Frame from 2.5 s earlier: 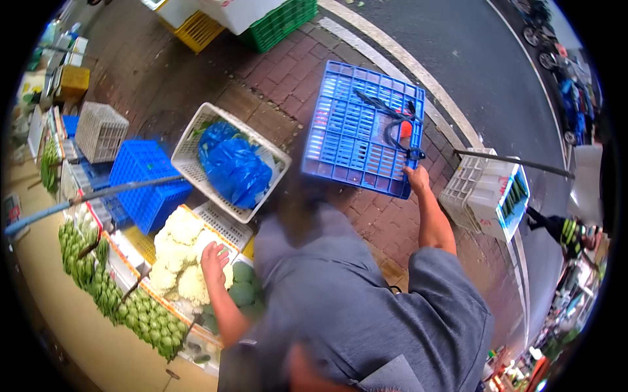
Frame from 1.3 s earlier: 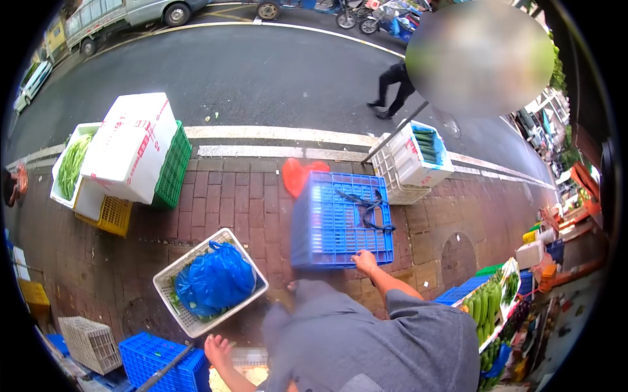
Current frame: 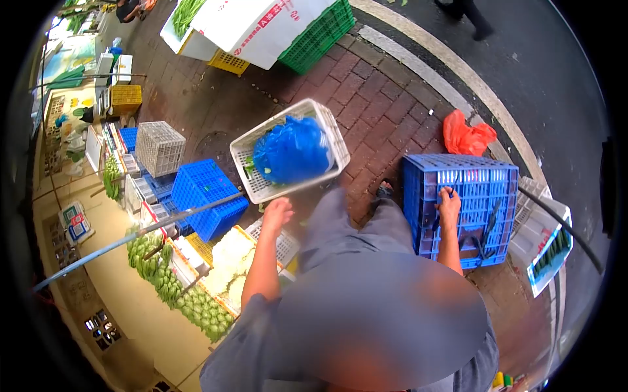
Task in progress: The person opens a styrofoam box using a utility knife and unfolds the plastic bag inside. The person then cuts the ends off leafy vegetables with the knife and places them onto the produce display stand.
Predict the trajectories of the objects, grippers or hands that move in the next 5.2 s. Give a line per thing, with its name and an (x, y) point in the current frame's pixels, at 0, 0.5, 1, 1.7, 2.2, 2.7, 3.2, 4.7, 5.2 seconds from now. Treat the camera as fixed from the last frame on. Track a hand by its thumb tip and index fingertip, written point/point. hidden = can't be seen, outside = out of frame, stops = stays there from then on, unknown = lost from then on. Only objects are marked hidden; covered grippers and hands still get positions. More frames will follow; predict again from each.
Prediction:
blue-handled knife: hidden (476, 140) (446, 125) (458, 106) (533, 118) hidden hidden hidden hidden
red plastic bag: (467, 135) (467, 135) (467, 135) (466, 121) (482, 89) (490, 212) (484, 203) hidden hidden
white basket with blue bag: (289, 151) (295, 124) (295, 124) (295, 124) (295, 124) (300, 118) (295, 116) stops
left hand: (286, 201)/(286, 200) (282, 174)/(284, 175) (292, 197)/(291, 201) (286, 186)/(285, 190) (289, 147)/(291, 151) (287, 136)/(289, 138) (282, 202)/(284, 203) (231, 251)/(235, 251) (186, 231)/(189, 230)
right hand: (443, 189)/(443, 189) (473, 125)/(473, 125) (443, 127)/(446, 127) (455, 102)/(457, 105) (533, 101)/(533, 100) (466, 233)/(463, 233) (433, 192)/(430, 194) (285, 162)/(295, 162) (244, 154)/(251, 153)

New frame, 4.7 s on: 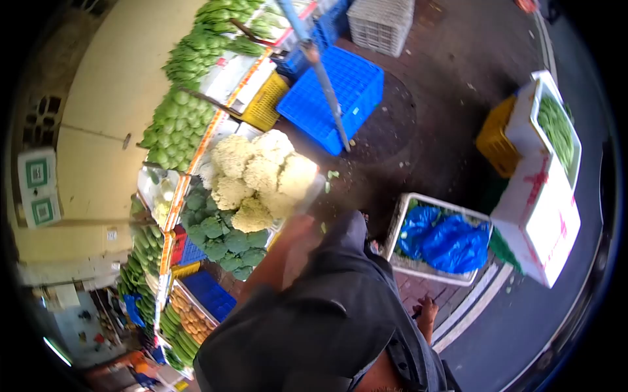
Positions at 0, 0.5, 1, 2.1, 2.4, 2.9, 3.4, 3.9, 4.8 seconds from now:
blue-handled knife: hidden hidden (446, 217) (542, 154) (544, 156) (544, 156) (540, 171) (530, 192) (519, 233)
left hand: (310, 218)/(310, 218) (327, 141)/(328, 145) (355, 103)/(353, 105) (459, 60)/(455, 63) (452, 66)/(446, 69) (459, 60)/(453, 62) (458, 61)/(453, 63) (467, 58)/(462, 60) (534, 147)/(530, 147)
right hand: (428, 297)/(423, 298) (438, 250)/(435, 251) (448, 193)/(447, 201) (543, 151)/(540, 158) (544, 153)/(540, 160) (544, 153)/(540, 160) (540, 168)/(536, 175) (531, 189)/(527, 195) (519, 234)/(518, 237)

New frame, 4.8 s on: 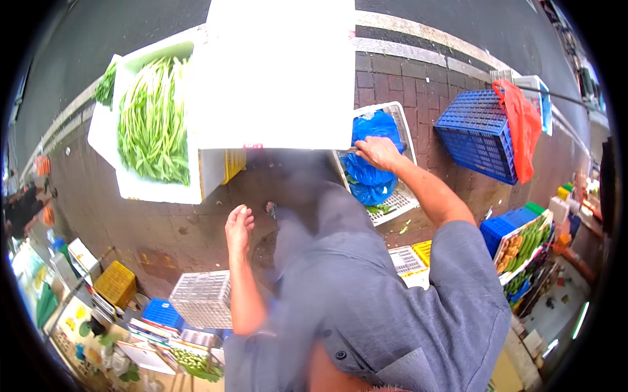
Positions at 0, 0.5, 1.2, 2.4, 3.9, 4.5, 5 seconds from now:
blue-handled knife: (355, 150) (376, 104) (401, 133) (361, 8) (359, 19) (359, 70) (367, 144)
left hand: (243, 209)/(244, 207) (258, 182)/(258, 180) (261, 134)/(270, 141) (256, 135)/(271, 135) (256, 133)/(271, 137) (258, 131)/(273, 131) (257, 135)/(270, 130)
right hand: (360, 153)/(361, 146) (381, 109)/(382, 105) (397, 134)/(397, 134) (362, 6)/(360, 9) (359, 19)/(358, 24) (359, 70)/(359, 75) (369, 145)/(371, 152)

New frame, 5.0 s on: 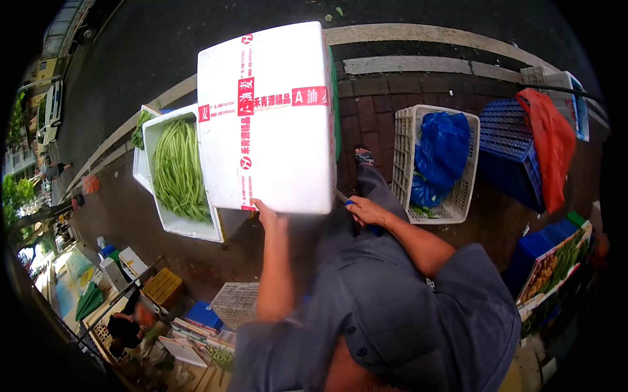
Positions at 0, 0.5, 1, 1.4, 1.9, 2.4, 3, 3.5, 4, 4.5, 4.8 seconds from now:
blue-handled knife: (348, 203) (376, 191) (352, 27) (255, 25) (224, 41) (220, 42) (273, 25) (328, 13) (353, 15) (294, 19) (285, 30)
white styrofoam lid with red tape: (264, 118) (264, 118) (264, 118) (264, 118) (264, 118) (264, 118) (264, 118) (264, 118) (271, 115) (215, 111) (219, 108)
left hand: (251, 201)/(266, 191) (247, 204)/(265, 191) (250, 205)/(264, 200) (238, 191)/(255, 181) (241, 200)/(258, 194) (240, 195)/(257, 192) (239, 192)/(258, 187) (241, 195)/(260, 195) (229, 209)/(249, 204) (177, 214)/(189, 200) (186, 215)/(195, 199)
right hand: (349, 205)/(352, 210) (374, 180)/(371, 184) (349, 24)/(351, 31) (257, 24)/(258, 26) (227, 38)/(227, 42) (224, 39)/(226, 42) (277, 21)/(281, 24) (331, 11)/(331, 16) (347, 17)/(352, 20) (284, 26)/(284, 25) (225, 47)/(228, 47)

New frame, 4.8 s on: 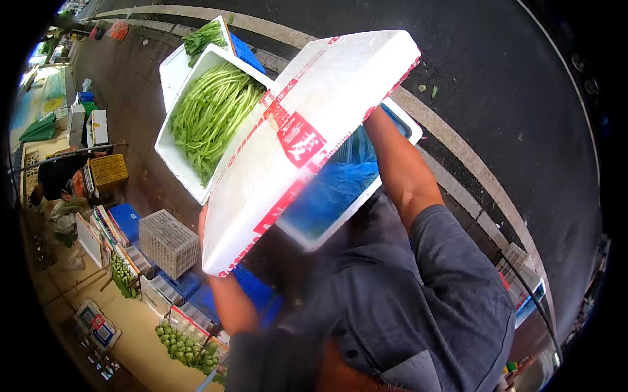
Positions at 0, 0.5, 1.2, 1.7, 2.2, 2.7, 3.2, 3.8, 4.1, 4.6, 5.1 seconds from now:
blue-handled knife: (403, 126) (381, 121) (421, 135) (423, 137) (425, 165) hidden hidden hidden hidden (246, 266) (242, 221)
white styrofoam box with red tape: (336, 169) (336, 169) (323, 149) (328, 157) (325, 178) (301, 217) (272, 246) (249, 259) (240, 260) (215, 260) (209, 259)
white styrofoam lid with red tape: (299, 132) (259, 107) (230, 85) (230, 85) (316, 170) (289, 218) (257, 249) (232, 271) (222, 273) (202, 269) (204, 241)
left hand: (208, 207)/(223, 195) (187, 208)/(198, 199) (249, 208)/(252, 209) (292, 225)/(278, 224) (290, 239)/(293, 234) (279, 285)/(281, 282) (258, 308)/(258, 307) (246, 315)/(245, 315) (236, 310)/(237, 309) (220, 314)/(217, 307) (212, 305)/(219, 309)
right hand: (347, 75)/(348, 75) (376, 104)/(377, 107) (410, 128)/(416, 128) (405, 127)/(411, 129) (392, 137)/(396, 142) (341, 158)/(346, 159) (298, 201)/(303, 197) (281, 263)/(279, 256) (272, 269)/(270, 265) (233, 263)/(231, 260) (230, 221)/(227, 213)

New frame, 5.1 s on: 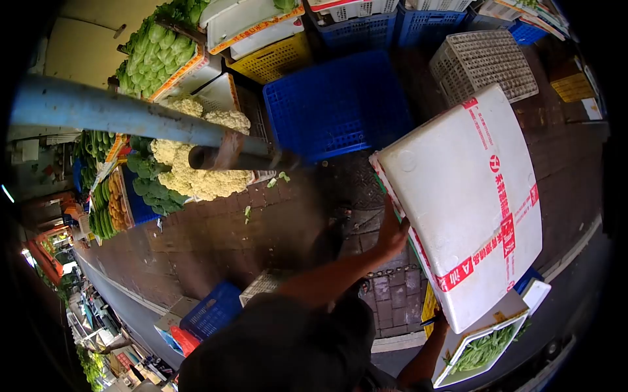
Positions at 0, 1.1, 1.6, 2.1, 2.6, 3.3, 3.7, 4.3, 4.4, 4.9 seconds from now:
blue-handled knife: (430, 320) (478, 311) (482, 306) (479, 312) (479, 308) (483, 302) (484, 301) (484, 303) (484, 303) (473, 301)
white styrofoam box with red tape: (451, 211) (475, 207) (477, 204) (474, 207) (475, 204) (470, 215) (473, 226) (479, 229) (480, 225) (475, 202)
white styrofoam lid with red tape: (466, 204) (527, 207) (532, 221) (529, 233) (521, 228) (512, 295) (519, 293) (528, 261) (530, 254) (508, 185)
green plastic crate: (394, 206) (445, 211) stops
blue perforated crate: (336, 106) (336, 106) (341, 111) (345, 113) (373, 141) (389, 214) (406, 265) (421, 291) (416, 297) (441, 320)
left hand: (413, 218)/(390, 193) (443, 137)/(438, 138) (349, 132)/(357, 143) (345, 139)/(353, 141) (351, 178)/(351, 180) (349, 237)/(344, 239) (369, 300)/(366, 294) (393, 288)/(392, 269) (392, 296)/(394, 279) (449, 189)/(443, 180)
right hand: (443, 305)/(450, 299) (492, 298)/(491, 296) (501, 289)/(496, 292) (491, 297)/(496, 296) (495, 295)/(495, 294) (499, 284)/(495, 288) (504, 283)/(499, 285) (503, 285)/(500, 286) (505, 284)/(502, 285) (483, 292)/(489, 280)

